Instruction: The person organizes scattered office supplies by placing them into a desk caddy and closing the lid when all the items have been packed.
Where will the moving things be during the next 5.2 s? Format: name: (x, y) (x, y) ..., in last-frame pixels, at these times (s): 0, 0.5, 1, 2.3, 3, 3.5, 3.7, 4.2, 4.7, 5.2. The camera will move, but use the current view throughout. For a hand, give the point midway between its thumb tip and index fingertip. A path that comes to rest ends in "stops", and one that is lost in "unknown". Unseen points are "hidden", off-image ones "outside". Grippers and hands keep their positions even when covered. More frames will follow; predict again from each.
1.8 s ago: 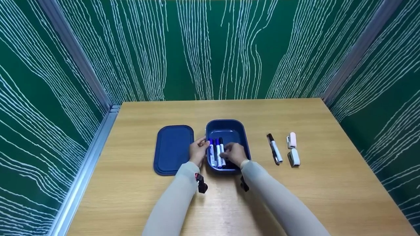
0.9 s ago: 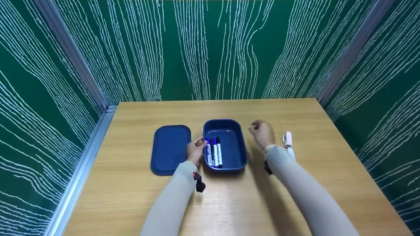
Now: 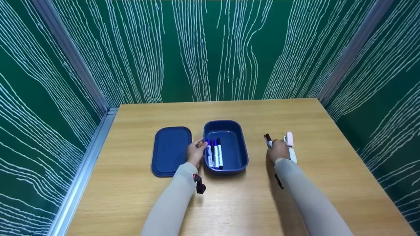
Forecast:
thin dark pen: (269, 147) (268, 146) (267, 146) (264, 147) (261, 147) (249, 140) (242, 139) (227, 150) (224, 157) (224, 158)
right hand: (279, 148) (279, 149) (275, 148) (272, 148) (269, 145) (257, 136) (250, 136) (236, 145) (232, 152) (230, 153)

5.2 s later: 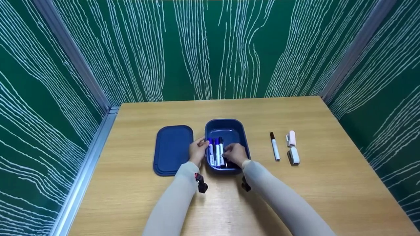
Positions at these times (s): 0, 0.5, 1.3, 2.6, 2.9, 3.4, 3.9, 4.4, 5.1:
white marker with black cap: (275, 146) (275, 146) hidden (274, 141) (273, 142) (269, 143) (259, 137) (246, 135) (229, 148)
right hand: (232, 152) (233, 144) (277, 132) (284, 145) (281, 146) (278, 141) (266, 134) (253, 133) (237, 145)

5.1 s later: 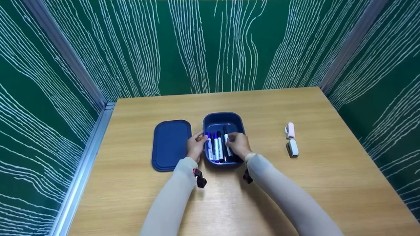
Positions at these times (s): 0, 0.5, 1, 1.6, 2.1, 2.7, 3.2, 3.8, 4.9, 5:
pink mini stapler: (290, 130) (290, 130) (290, 130) (290, 130) (290, 130) (290, 129) (290, 129) (289, 126) (264, 118) (260, 119)
right hand: (235, 138) (234, 141) (234, 142) (242, 121) (294, 111) (300, 127) (299, 130) (298, 124) (272, 119) (268, 120)

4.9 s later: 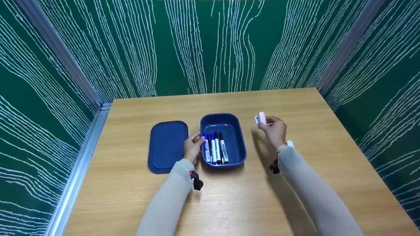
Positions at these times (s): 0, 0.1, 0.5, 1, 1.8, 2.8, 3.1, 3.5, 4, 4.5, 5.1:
pink mini stapler: (261, 119) (257, 120) (239, 125) (229, 129) (229, 133) stops
pale grey mini stapler: (290, 145) (290, 145) (290, 145) (290, 145) (290, 145) (290, 145) (290, 145) (290, 151) (289, 150) (283, 148) (253, 138)
right hand: (269, 120) (265, 121) (248, 125) (237, 130) (237, 131) (266, 120) (294, 126) (298, 140) (298, 143) (292, 141) (262, 132)

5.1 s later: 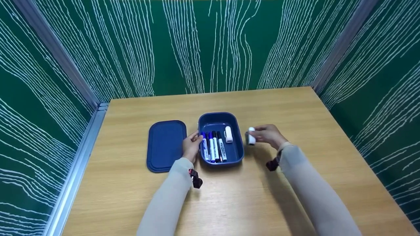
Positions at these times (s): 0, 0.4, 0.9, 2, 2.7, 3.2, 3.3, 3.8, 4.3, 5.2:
pale grey mini stapler: (251, 136) (234, 141) (230, 149) stops
left hand: (209, 132) (209, 132) (209, 132) (209, 132) (209, 132) (167, 140) (158, 146) (157, 159) stops
right hand: (259, 130) (242, 135) (239, 144) (240, 132) (246, 131) (246, 131) (246, 131) (246, 127) (198, 109) (191, 121)

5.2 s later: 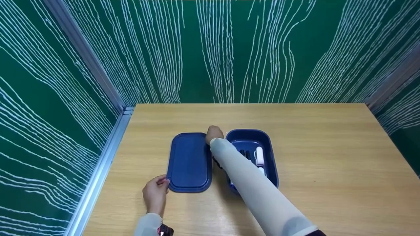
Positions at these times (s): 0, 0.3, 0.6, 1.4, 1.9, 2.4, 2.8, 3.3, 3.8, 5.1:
dark blue plastic lid: (190, 162) (189, 162) (186, 159) (195, 169) (185, 167) (183, 163) (190, 158) (218, 158) (236, 159) (251, 162)
left hand: (177, 177) (176, 176) (172, 177) (181, 185) (201, 192) (195, 191) (198, 189) (210, 183) (228, 181) (245, 184)
right hand: (217, 135) (218, 135) (219, 133) (189, 131) (197, 130) (202, 127) (207, 120) (235, 118) (254, 124) (267, 128)

